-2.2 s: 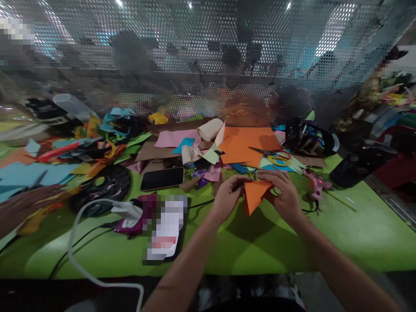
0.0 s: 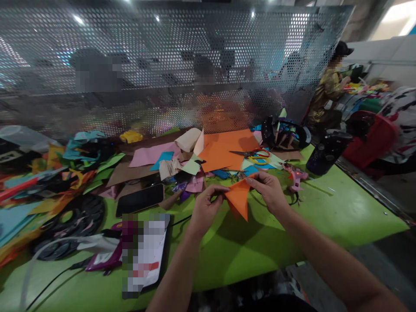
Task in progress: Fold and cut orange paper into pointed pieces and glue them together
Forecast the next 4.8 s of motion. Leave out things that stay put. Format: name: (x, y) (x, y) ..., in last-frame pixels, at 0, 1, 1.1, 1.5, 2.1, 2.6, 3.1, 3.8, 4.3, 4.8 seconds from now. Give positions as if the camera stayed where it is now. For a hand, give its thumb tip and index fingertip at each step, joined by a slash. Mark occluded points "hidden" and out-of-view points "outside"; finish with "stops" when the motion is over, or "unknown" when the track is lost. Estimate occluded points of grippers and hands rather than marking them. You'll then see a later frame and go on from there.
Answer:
left hand: (222, 194)/(228, 192) (228, 197)/(235, 195) (228, 197)/(235, 195) (228, 196)/(235, 196) (227, 197)/(235, 196) (229, 197)/(235, 196) (231, 199)/(240, 197) (231, 196)/(234, 196) stops
right hand: (246, 179)/(247, 182) (244, 182)/(246, 182) (245, 182)/(246, 182) (248, 177)/(246, 177) (245, 180)/(247, 182) (244, 182)/(246, 181) (238, 191)/(241, 189) (243, 183)/(246, 180) stops

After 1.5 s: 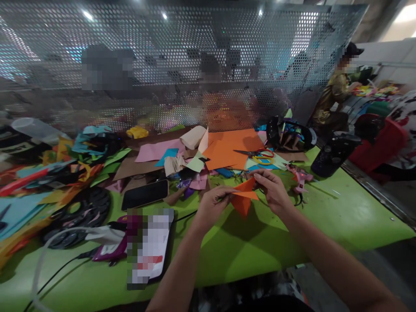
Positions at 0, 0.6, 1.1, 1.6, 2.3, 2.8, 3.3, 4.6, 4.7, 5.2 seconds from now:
right hand: (253, 176)/(251, 176) (250, 179)/(251, 181) (249, 181)/(251, 180) (243, 190)/(246, 188) (248, 182)/(251, 180) (248, 181)/(252, 182) (249, 180)/(252, 182) (252, 180)/(251, 170) (254, 178)/(250, 171) (253, 180)/(252, 175)

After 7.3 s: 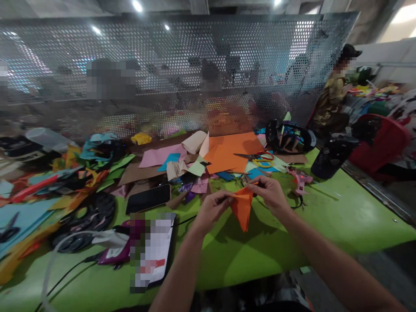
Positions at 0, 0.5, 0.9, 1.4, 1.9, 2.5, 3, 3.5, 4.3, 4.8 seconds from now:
folded orange paper piece: (242, 205) (243, 203) (245, 205) (242, 205) (241, 208) (242, 203) (240, 205) (240, 204) (236, 197) (240, 189)
left hand: (236, 198)/(237, 201) (235, 198)/(239, 199) (236, 201)/(241, 202) (235, 198)/(237, 200) (236, 201)/(240, 198) (232, 203)/(241, 201) (235, 199)/(236, 198) (232, 201)/(236, 199) (230, 197)/(233, 194) (233, 193)/(237, 188)
right hand: (246, 186)/(248, 187) (243, 190)/(246, 187) (241, 191)/(246, 193) (245, 188)/(249, 187) (243, 191)/(246, 188) (245, 186)/(249, 187) (248, 186)/(249, 181) (248, 185)/(251, 184) (254, 178)/(255, 173) (241, 192)/(243, 190)

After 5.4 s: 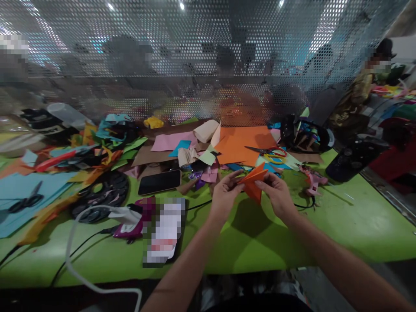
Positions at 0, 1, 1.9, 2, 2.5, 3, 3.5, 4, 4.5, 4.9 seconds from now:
folded orange paper piece: (254, 183) (252, 192) (253, 195) (253, 195) (248, 194) (247, 196) (252, 184) (252, 183) (250, 188) (248, 186)
left hand: (246, 184)/(242, 172) (247, 184)/(245, 173) (247, 185)/(248, 186) (247, 184)/(247, 186) (244, 183)/(242, 186) (243, 184)/(244, 186) (249, 188)/(249, 191) (247, 186)/(244, 183) (250, 187)/(250, 189) (244, 183)/(241, 191)

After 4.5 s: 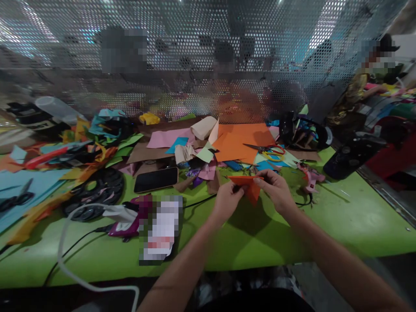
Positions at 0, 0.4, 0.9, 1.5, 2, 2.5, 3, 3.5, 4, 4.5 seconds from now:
folded orange paper piece: (248, 186) (246, 184) (250, 187) (255, 183) (248, 178) (246, 176) (256, 187) (258, 194) (254, 187) (256, 180)
left hand: (248, 185)/(248, 186) (242, 181)/(239, 189) (247, 184)/(245, 190) (250, 191)/(247, 194) (245, 180)/(240, 178) (247, 184)/(245, 193) (249, 194)/(245, 201) (247, 190)/(244, 199) (246, 185)/(240, 196) (240, 183)/(240, 191)
right hand: (253, 180)/(257, 180) (252, 181)/(256, 184) (253, 180)/(255, 185) (257, 177)/(260, 180) (257, 177)/(261, 176) (266, 169)/(269, 173) (252, 183)/(255, 180) (251, 184)/(254, 183) (255, 180)/(256, 175) (256, 181)/(259, 179)

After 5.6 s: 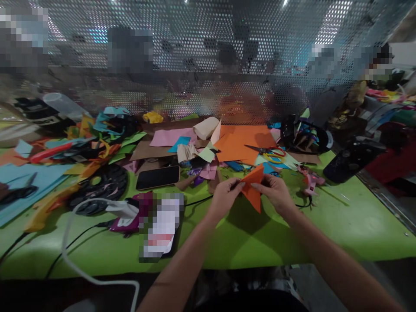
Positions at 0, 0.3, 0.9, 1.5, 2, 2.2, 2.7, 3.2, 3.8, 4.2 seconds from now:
folded orange paper piece: (254, 186) (255, 193) (256, 196) (251, 184) (253, 183) (254, 186) (256, 190) (250, 186) (247, 185) (245, 180)
left hand: (245, 183)/(244, 189) (247, 186)/(248, 193) (248, 190)/(252, 194) (243, 182)/(243, 187) (243, 183)/(243, 180) (242, 183)/(243, 181) (239, 182)/(242, 181) (242, 179)/(241, 182) (244, 181)/(243, 189) (242, 176)/(238, 188)
right hand: (251, 185)/(252, 181) (256, 179)/(258, 181) (252, 182)/(256, 183) (252, 185)/(253, 181) (256, 184)/(255, 176) (256, 183)/(256, 179) (260, 184)/(257, 183) (258, 178)/(252, 174) (251, 188)/(253, 185) (253, 186)/(253, 176)

